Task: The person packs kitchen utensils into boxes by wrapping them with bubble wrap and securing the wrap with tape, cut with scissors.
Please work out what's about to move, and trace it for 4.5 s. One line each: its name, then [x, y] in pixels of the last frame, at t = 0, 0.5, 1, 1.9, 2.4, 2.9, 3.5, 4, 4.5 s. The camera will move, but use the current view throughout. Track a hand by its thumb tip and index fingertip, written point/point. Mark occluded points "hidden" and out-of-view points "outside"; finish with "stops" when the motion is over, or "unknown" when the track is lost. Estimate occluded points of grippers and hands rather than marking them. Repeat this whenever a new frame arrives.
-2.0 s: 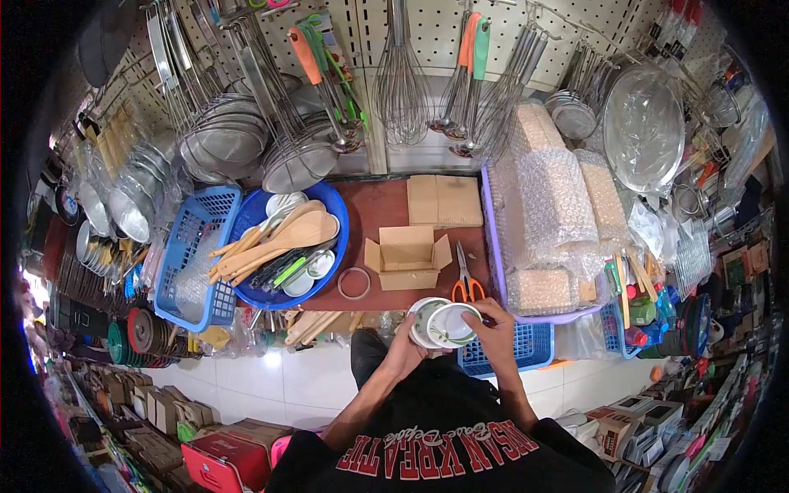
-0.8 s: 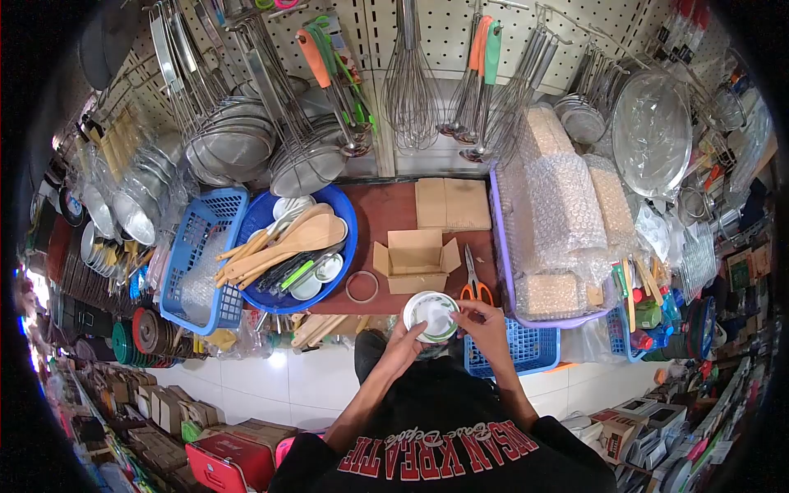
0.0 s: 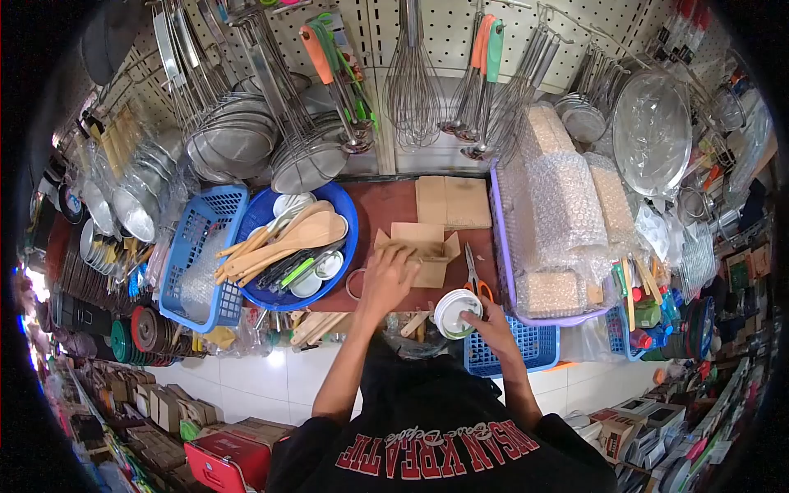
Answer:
white bowl with green pattern: [459, 313] [463, 304] [428, 271] [419, 270] [430, 255] stops
white bowl with green pattern: [457, 317] [462, 311] [427, 273] [414, 277] [418, 277] [418, 277] [418, 277] hidden hidden
small cardboard box: [417, 255] [416, 276] [412, 278] [416, 277] [416, 276] [416, 276] [416, 271] [417, 269] [418, 275]
left hand: [415, 265]/[412, 248] [408, 300]/[412, 292] [415, 306]/[412, 295] [420, 312]/[408, 271] [396, 290]/[381, 267] [405, 298]/[397, 272] [406, 297]/[390, 267] [408, 288]/[385, 248] [407, 289]/[393, 268]
right hand: [461, 313]/[462, 303] [466, 306]/[468, 297] [440, 271]/[444, 257] [423, 279]/[423, 261] [446, 284]/[456, 266] [444, 289]/[448, 264] [444, 292]/[439, 269] [442, 284]/[440, 270] [441, 285]/[445, 273]

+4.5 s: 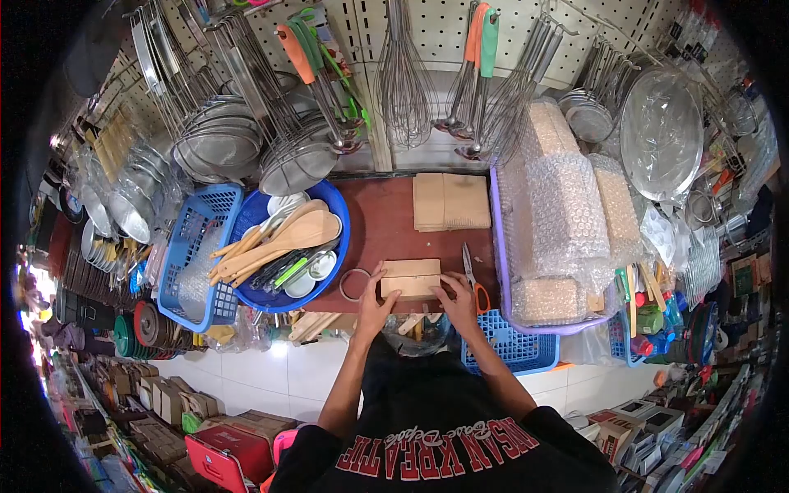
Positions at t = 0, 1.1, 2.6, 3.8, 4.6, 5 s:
roll of clear tape: [355, 285] [356, 283] [360, 288] [390, 282] [411, 289] [412, 291]
left hand: [399, 292]/[385, 271] [370, 293]/[364, 279] [371, 307]/[369, 296] [393, 306]/[392, 293] [417, 319]/[415, 303] [420, 324]/[415, 314]
right hand: [434, 289]/[440, 276] [440, 283]/[441, 266] [429, 283]/[439, 260] [417, 309]/[414, 290] [419, 309]/[414, 288] [419, 315]/[411, 298]

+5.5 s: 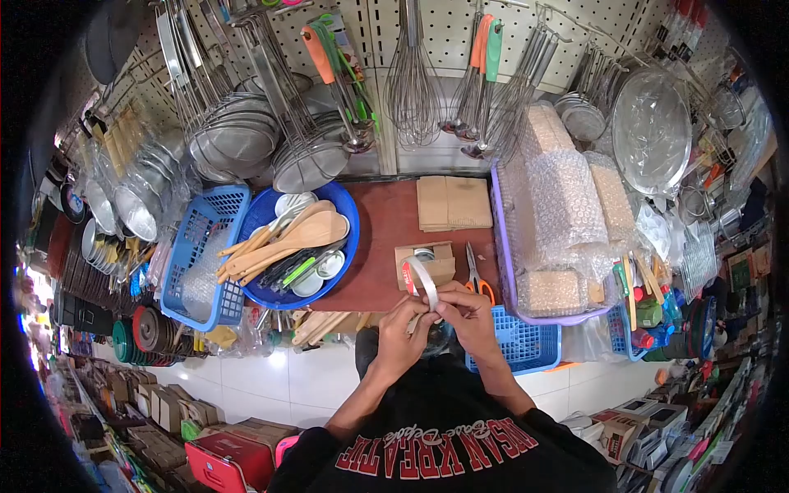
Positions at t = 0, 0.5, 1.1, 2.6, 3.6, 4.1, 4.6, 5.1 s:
roll of clear tape: [419, 283] [415, 288] [418, 290] [427, 312] [427, 316] [418, 324] [408, 328] [402, 316]
orange-handled scissors: [476, 277] [476, 277] [476, 277] [476, 277] [476, 277] [476, 277] [474, 279] [475, 303]
left hand: [435, 312]/[427, 311] [433, 315]/[422, 316] [434, 316]/[427, 315] [436, 333]/[433, 330] [441, 320]/[427, 293] [425, 322]/[421, 309] [415, 324]/[415, 324] [386, 303]/[393, 304]
right hand: [435, 307]/[426, 296] [433, 311]/[422, 301] [434, 312]/[423, 304] [455, 305]/[456, 302] [446, 317]/[444, 315] [435, 326]/[429, 316] [471, 302]/[479, 284] [469, 333]/[477, 305]

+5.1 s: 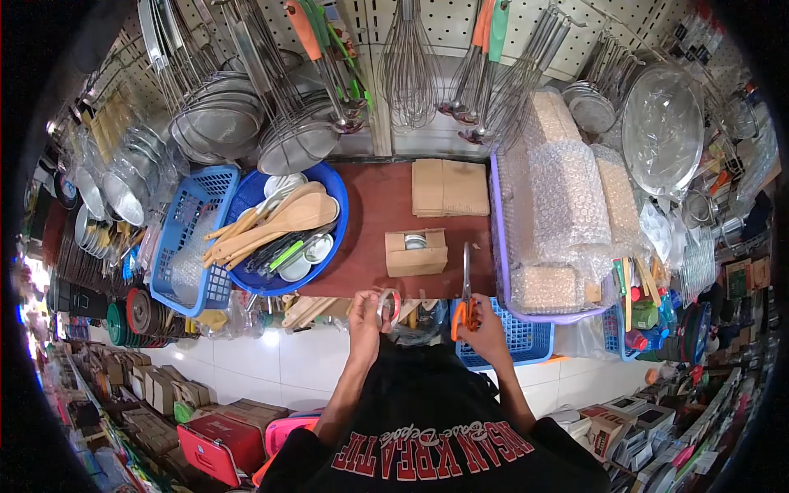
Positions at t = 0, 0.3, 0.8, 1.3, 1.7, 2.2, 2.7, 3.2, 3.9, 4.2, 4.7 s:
roll of clear tape: [388, 308] [388, 305] [388, 316] [394, 321] [371, 299] [354, 272] stops
orange-handled scissors: [466, 297] [446, 323] [437, 328] [437, 326] [459, 292] [469, 283] [465, 269] stops
left hand: [372, 294]/[380, 295] [369, 291]/[378, 293] [380, 299]/[387, 302] [392, 304]/[396, 304] [388, 301]/[365, 276] [393, 298]/[377, 263] [401, 309]/[374, 274] [431, 313]/[401, 268] [393, 251]/[381, 225] [395, 257]/[388, 242] [394, 260]/[391, 248]
right hand: [459, 327]/[468, 298] [448, 353]/[460, 313] [451, 343]/[447, 313] [453, 339]/[446, 314] [465, 314]/[472, 292] [463, 303]/[473, 287] [461, 291]/[471, 274] [438, 309]/[438, 296] [450, 287]/[451, 282] [438, 268]/[438, 265] [404, 248]/[406, 245]

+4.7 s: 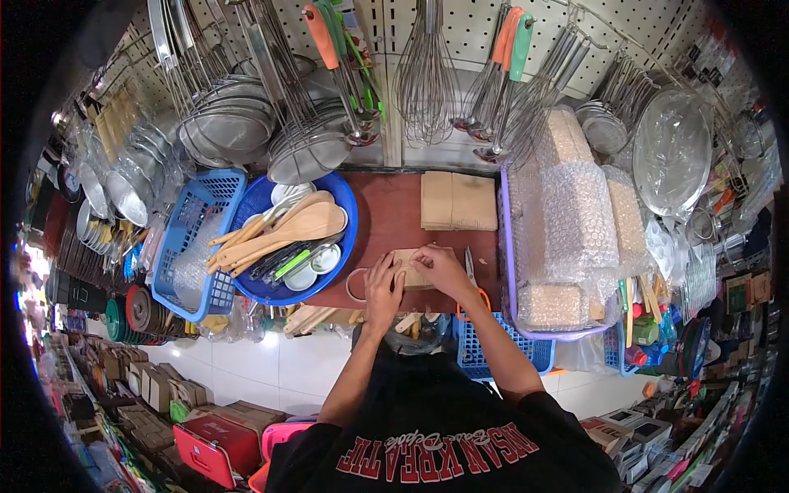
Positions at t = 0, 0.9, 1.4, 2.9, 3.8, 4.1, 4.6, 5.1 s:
small cardboard box: [417, 269] [417, 268] [416, 269] [404, 288] [397, 324] [384, 341] [313, 357] [241, 329]
left hand: [402, 274]/[399, 262] [399, 278]/[404, 274] [400, 277]/[405, 273] [393, 303]/[378, 306] [377, 335]/[366, 324] [364, 352]/[345, 334] [291, 369]/[275, 349] [174, 322]/[171, 313]
right hand: [413, 263]/[415, 259] [411, 260]/[416, 252] [406, 261]/[416, 248] [410, 271]/[429, 268] [406, 318]/[407, 284] [389, 340]/[388, 304] [299, 359]/[303, 322] [220, 330]/[233, 297]

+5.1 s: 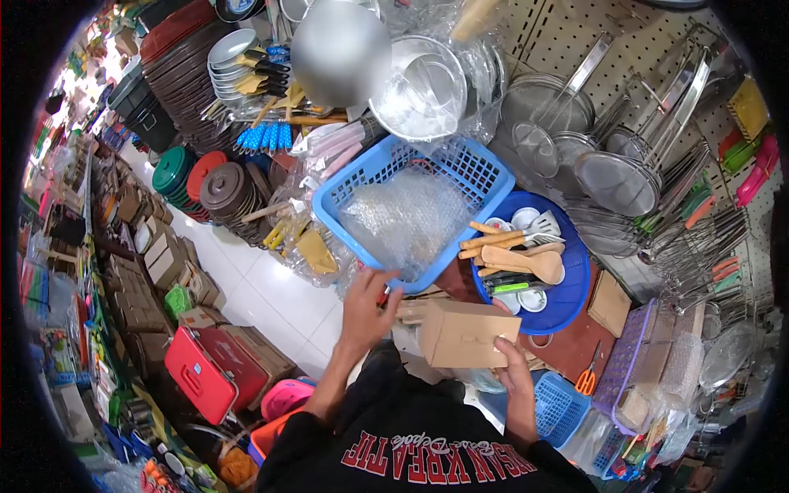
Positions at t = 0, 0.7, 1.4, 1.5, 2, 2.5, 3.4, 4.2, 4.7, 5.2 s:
small cardboard box: [470, 334] [482, 295] [546, 349] [559, 364] [601, 408] [598, 413] [595, 392] [584, 339] stops
sheet of bubble wrap: [404, 219] [417, 198] [506, 262] [526, 287] [611, 349] [606, 333] [582, 313] [586, 310] stops
left hand: [402, 290]/[396, 274] [372, 194]/[372, 192] [441, 286]/[463, 270] [479, 308]/[497, 287] [605, 343]/[618, 340] [606, 335]/[599, 340] [582, 312]/[583, 295] [552, 365]/[562, 352] [542, 371]/[554, 355] [535, 375]/[551, 356]
right hand: [493, 341]/[495, 305] [502, 306]/[517, 281] [569, 365]/[572, 337] [581, 382]/[583, 356] [612, 428]/[612, 411] [608, 428]/[608, 414] [606, 403]/[606, 391] [596, 347]/[589, 337] stops

